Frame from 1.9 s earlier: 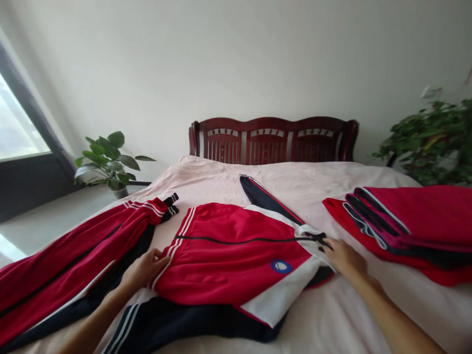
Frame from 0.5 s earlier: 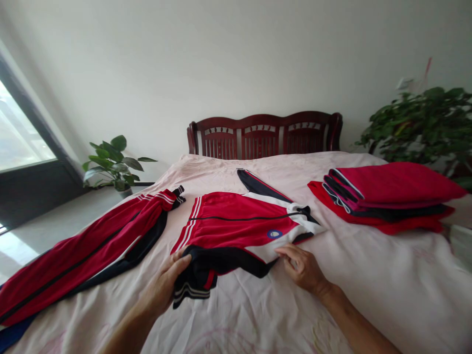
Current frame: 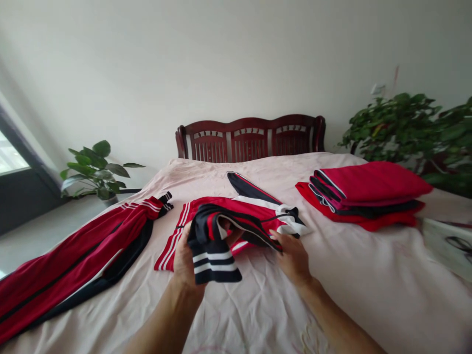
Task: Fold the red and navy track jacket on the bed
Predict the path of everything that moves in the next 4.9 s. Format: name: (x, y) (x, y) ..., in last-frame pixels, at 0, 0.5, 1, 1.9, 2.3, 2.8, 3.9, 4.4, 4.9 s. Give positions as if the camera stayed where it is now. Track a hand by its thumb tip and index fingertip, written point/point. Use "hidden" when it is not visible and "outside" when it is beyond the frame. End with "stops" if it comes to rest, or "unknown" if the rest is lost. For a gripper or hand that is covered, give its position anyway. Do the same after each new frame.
red and navy track jacket with white collar: (236, 218) (235, 232) (232, 231) stops
left hand: (196, 218)/(218, 226) (213, 254)/(215, 252) (217, 261)/(220, 263) (178, 239)/(180, 240) unknown
right hand: (282, 246)/(270, 233) (318, 259)/(305, 255) (309, 227)/(313, 223) (299, 223)/(298, 225) (282, 212)/(288, 215) (287, 215)/(291, 217) (288, 219)/(289, 212) (274, 231)/(274, 221) (275, 230)/(276, 221)

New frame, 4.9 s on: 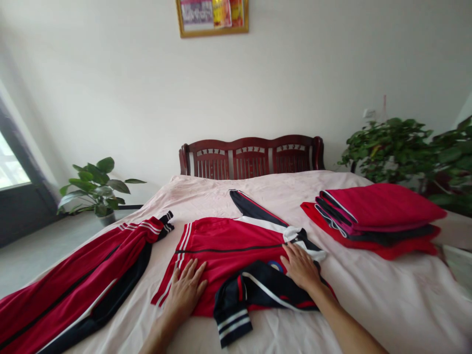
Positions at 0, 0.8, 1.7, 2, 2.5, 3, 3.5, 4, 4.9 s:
right hand: (283, 256)/(284, 245) (279, 217)/(279, 223) (273, 210)/(275, 212) (252, 224)/(252, 217) (259, 231)/(263, 225) (280, 269)/(281, 256) (280, 266)/(280, 254) (281, 266)/(280, 255) (285, 263)/(280, 259)

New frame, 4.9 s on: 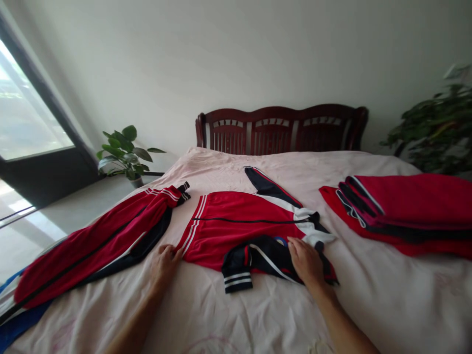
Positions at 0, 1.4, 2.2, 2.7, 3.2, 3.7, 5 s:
red and navy track jacket with white collar: (247, 230) (252, 230) (248, 232) (250, 232) (246, 233) (247, 233) (258, 230)
left hand: (181, 247)/(177, 251) (226, 232)/(230, 232) (231, 266)/(234, 260) (247, 208)/(255, 207) (195, 263)/(201, 256) (184, 252)/(188, 248) (264, 216)/(262, 217)
right hand: (291, 242)/(286, 237) (274, 246)/(267, 239) (274, 262)/(269, 250) (299, 249)/(290, 252) (295, 273)/(299, 250) (306, 235)/(296, 226) (308, 212)/(304, 206)

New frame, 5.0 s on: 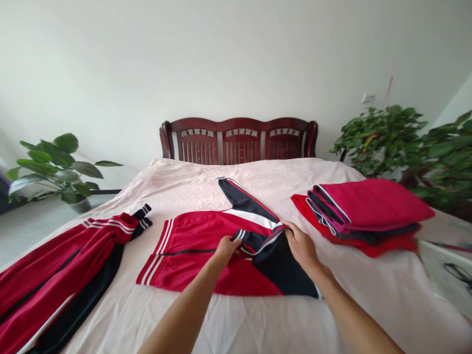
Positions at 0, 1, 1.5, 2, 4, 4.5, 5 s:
red and navy track jacket with white collar: (236, 256) (228, 256) (225, 255) (226, 254) (215, 284) (215, 283) (218, 281)
left hand: (241, 237)/(239, 237) (161, 257)/(158, 260) (149, 265)/(147, 266) unknown
right hand: (285, 228)/(280, 221) (298, 274)/(281, 262) (301, 271)/(292, 266) (309, 272)/(296, 261) (318, 314)/(297, 303) (312, 293)/(299, 292) (259, 296)/(248, 271)

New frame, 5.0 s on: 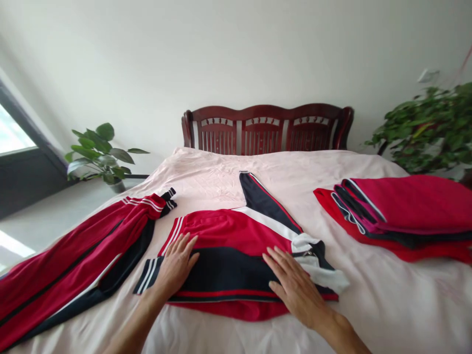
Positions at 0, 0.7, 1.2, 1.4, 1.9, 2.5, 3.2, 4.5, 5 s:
red and navy track jacket with white collar: (236, 264) (236, 264) (232, 257) (231, 257) (234, 255) (232, 250) (236, 255) (243, 264) (240, 264)
left hand: (193, 253)/(194, 239) (195, 220)/(192, 213) (196, 223)/(188, 213) (197, 224)/(190, 214) (198, 222)/(191, 216) (198, 222)/(191, 216) (179, 242)/(188, 241) (222, 223)/(221, 219) (227, 223)/(225, 223)
right hand: (276, 280)/(266, 256) (259, 212)/(255, 215) (246, 203)/(244, 205) (246, 202)/(245, 204) (253, 204)/(257, 199) (267, 196)/(267, 196) (297, 236)/(290, 235) (281, 245)/(260, 237) (297, 261)/(269, 244)

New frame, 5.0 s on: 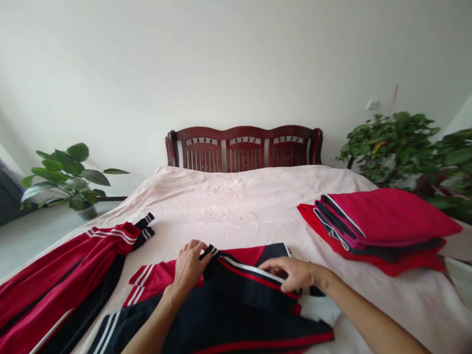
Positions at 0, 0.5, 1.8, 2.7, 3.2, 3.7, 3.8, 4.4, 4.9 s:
red and navy track jacket with white collar: (225, 303) (223, 297) (222, 279) stops
left hand: (210, 252)/(208, 251) (152, 258)/(149, 263) unknown
right hand: (287, 293)/(256, 273) (281, 252)/(272, 250) (271, 227)/(274, 224) (254, 276)/(258, 281) (252, 257)/(246, 259) (248, 256)/(241, 256) (239, 262)/(233, 261) (241, 250)/(243, 237) (243, 264)/(244, 266)

